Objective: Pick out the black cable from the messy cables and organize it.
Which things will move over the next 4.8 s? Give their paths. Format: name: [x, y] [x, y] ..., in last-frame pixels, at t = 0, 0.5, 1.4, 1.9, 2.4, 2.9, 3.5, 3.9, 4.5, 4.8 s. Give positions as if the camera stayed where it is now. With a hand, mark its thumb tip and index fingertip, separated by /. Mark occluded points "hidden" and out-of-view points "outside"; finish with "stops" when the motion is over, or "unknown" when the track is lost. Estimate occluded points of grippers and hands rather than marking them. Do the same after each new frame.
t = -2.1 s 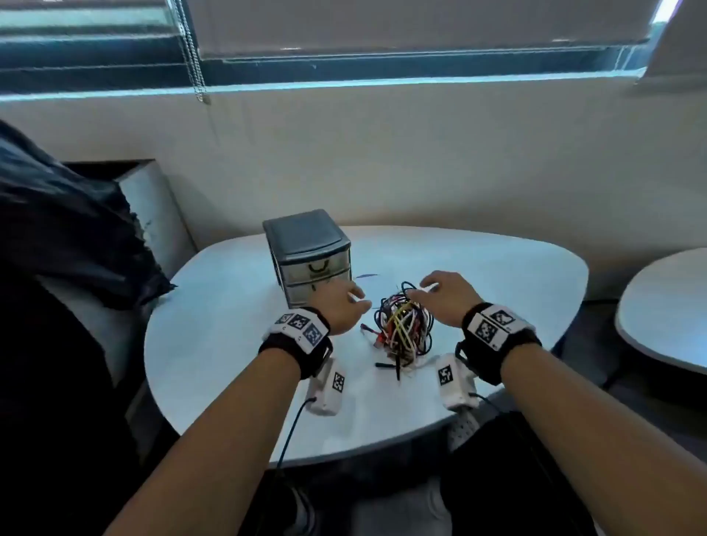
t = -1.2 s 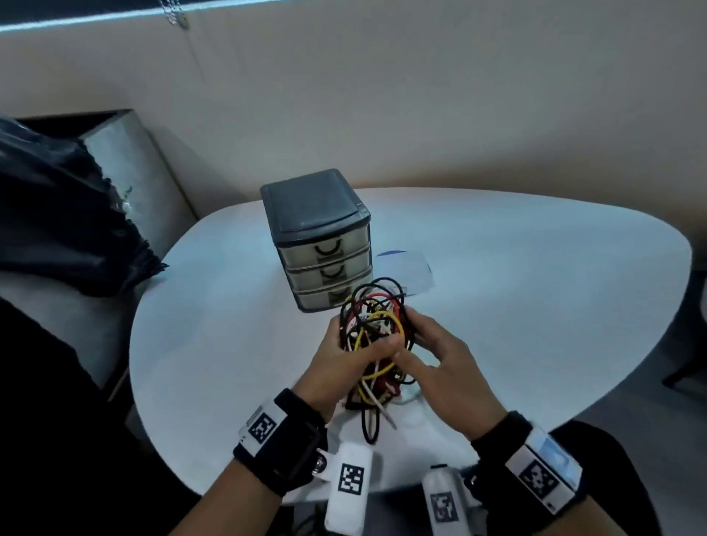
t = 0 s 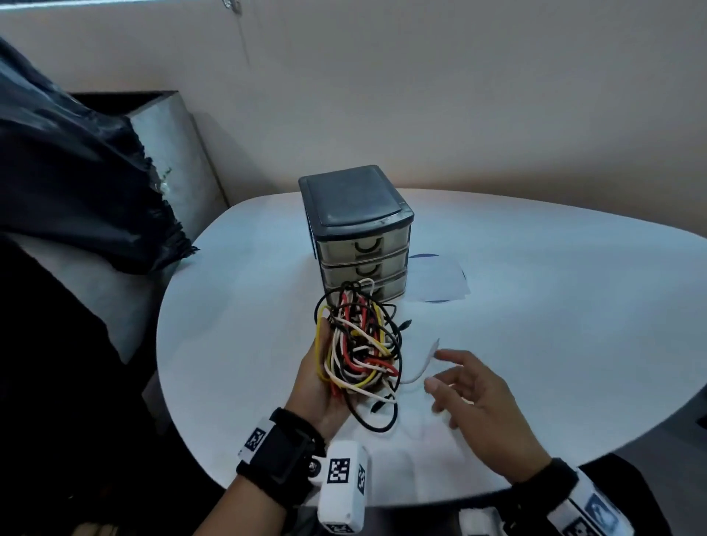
tangled bundle of multicolored cables: [359, 345] [377, 344] [337, 328] [351, 345] [367, 353] [381, 347] [397, 344] [413, 369] [404, 393] [400, 394]
left hand: [327, 319]/[375, 325] [351, 331]/[399, 330] [333, 340]/[378, 316] [341, 349]/[394, 333] [362, 352]/[386, 325] [396, 375]/[377, 321] [393, 380]/[386, 306] [414, 410]/[400, 338] [381, 385]/[361, 344] [374, 400]/[374, 366]
right hand: [429, 379]/[427, 362] [421, 407]/[426, 387] [432, 421]/[423, 413] [422, 329]/[424, 309] [406, 317]/[408, 330] [434, 308]/[430, 323] [423, 336]/[422, 326] [439, 315]/[439, 342] [430, 353]/[429, 344] [427, 351]/[427, 341]

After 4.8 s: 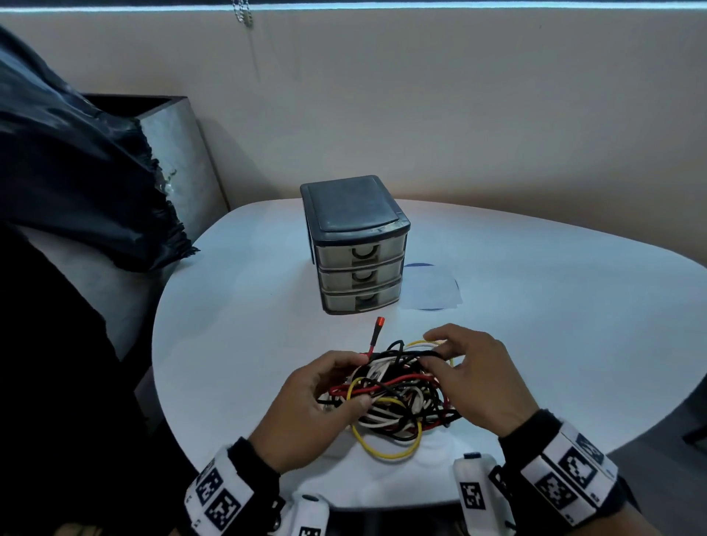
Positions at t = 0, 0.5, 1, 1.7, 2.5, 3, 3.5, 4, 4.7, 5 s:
tangled bundle of multicolored cables: [393, 396] [395, 394] [397, 409] [396, 422] [392, 424] [393, 416] [399, 406] [404, 368] [395, 375] [395, 376]
left hand: [368, 399]/[369, 367] [363, 375]/[375, 366] [361, 388]/[376, 384] [360, 393]/[375, 382] [355, 415]/[356, 392] [367, 407]/[361, 403] [379, 456]/[384, 385] [377, 366]/[386, 352] [395, 378]/[403, 361] [396, 373]/[402, 357]
right hand: [421, 354]/[420, 345] [415, 356]/[427, 349] [423, 390]/[432, 389] [412, 404]/[416, 403] [396, 408]/[386, 398] [392, 399]/[381, 388] [399, 383]/[387, 378] [424, 325]/[419, 331] [396, 376]/[409, 371] [414, 383]/[415, 390]

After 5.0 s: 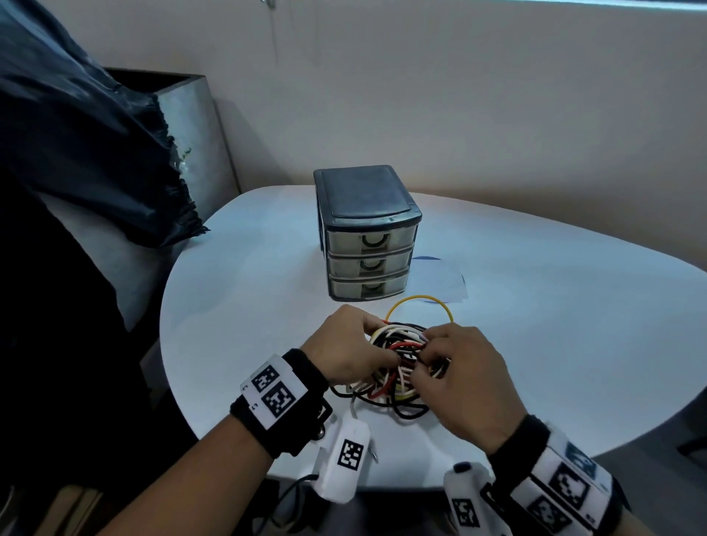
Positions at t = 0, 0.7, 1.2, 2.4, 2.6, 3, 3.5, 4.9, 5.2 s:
tangled bundle of multicolored cables: [398, 362] [398, 361] [400, 365] [388, 339] [387, 339] [363, 325] [366, 311] [381, 333] [383, 336]
left hand: [399, 359]/[405, 345] [388, 353]/[395, 346] [392, 354]/[399, 348] [401, 324]/[355, 288] [397, 339]/[357, 294] [337, 328]/[332, 307] [345, 313]/[338, 289] [360, 337]/[367, 300] [358, 339]/[361, 298]
right hand: [416, 371]/[417, 377] [391, 393]/[410, 378] [417, 372]/[411, 379] [399, 376]/[401, 417] [409, 370]/[408, 389] [394, 369]/[382, 375] [404, 348]/[398, 347] [449, 346]/[453, 336] [440, 333]/[442, 342]

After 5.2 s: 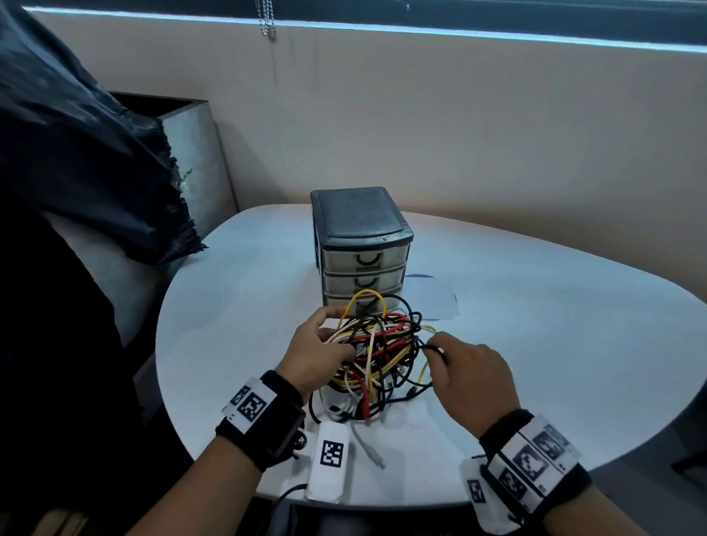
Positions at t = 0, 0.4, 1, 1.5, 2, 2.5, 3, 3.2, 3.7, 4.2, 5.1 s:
tangled bundle of multicolored cables: [377, 351] [370, 350] [378, 354] [396, 357] [384, 347] [377, 344] [407, 442] [364, 395] [341, 362] [345, 363] [338, 315]
black cable: hidden hidden hidden hidden hidden hidden [476, 298] [496, 307] [428, 340] [429, 316] [394, 334]
left hand: [352, 354]/[355, 314] [348, 352]/[336, 301] [360, 351]/[364, 330] [375, 357]/[399, 329] [348, 350]/[383, 334] [353, 329]/[379, 314] [379, 410]/[404, 405] [331, 377]/[358, 364] [306, 350]/[329, 338] [314, 351]/[330, 340] [311, 325]/[320, 307]
right hand: [432, 348]/[434, 357] [421, 350]/[419, 374] [419, 363]/[416, 366] [398, 310]/[390, 312] [419, 323]/[400, 315] [409, 275]/[409, 288] [452, 216]/[444, 227] [500, 242]/[497, 237] [414, 324]/[410, 362] [434, 307]/[433, 317] [378, 326]/[383, 338]

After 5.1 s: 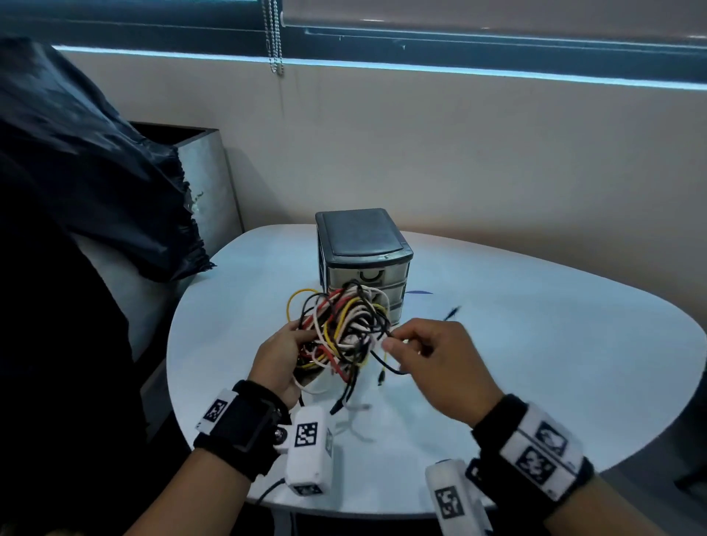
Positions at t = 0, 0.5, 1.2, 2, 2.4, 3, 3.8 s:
tangled bundle of multicolored cables: [344, 328] [351, 344] [304, 328] [329, 300] [365, 338] [378, 351] [403, 365]
black cable: [398, 345] [435, 318] [475, 364] [423, 341] [442, 350] [478, 368] hidden
left hand: [318, 338]/[326, 321] [328, 338]/[336, 321] [281, 335]/[279, 313] [300, 291]/[332, 298] [348, 323]/[360, 304] [360, 367]/[364, 306] [373, 310]/[396, 325]
right hand: [383, 338]/[387, 349] [437, 311]/[421, 334] [492, 355]/[514, 385] [402, 326]/[400, 337] [422, 310]/[402, 307] [424, 309]/[408, 291] [432, 341]/[410, 333]

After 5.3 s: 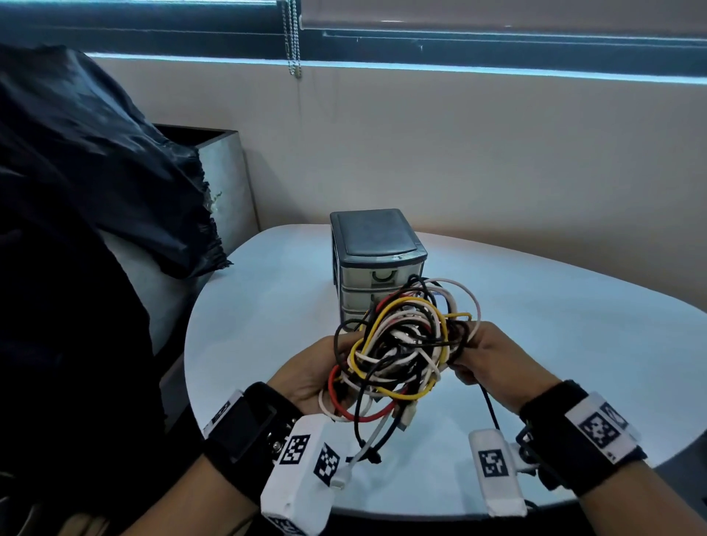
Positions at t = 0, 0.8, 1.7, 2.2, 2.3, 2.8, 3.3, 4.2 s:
tangled bundle of multicolored cables: [400, 348] [379, 302] [334, 287] [299, 290] [300, 290] [271, 284] [326, 281] [345, 293]
black cable: [485, 396] hidden [440, 304] [508, 333] [532, 302] [536, 311] [426, 427] [537, 434]
left hand: [397, 331]/[412, 361] [388, 335]/[408, 330] [313, 300]/[324, 304] [272, 287]/[300, 292] [269, 285]/[301, 285] [261, 281]/[272, 285] [302, 277]/[339, 283] [315, 286]/[339, 281]
right hand: [433, 350]/[444, 363] [396, 331]/[390, 354] [473, 343]/[452, 351] [516, 344]/[529, 355] [555, 301]/[562, 315] [541, 312]/[555, 340] [365, 414]/[361, 360] [375, 321]/[365, 327]

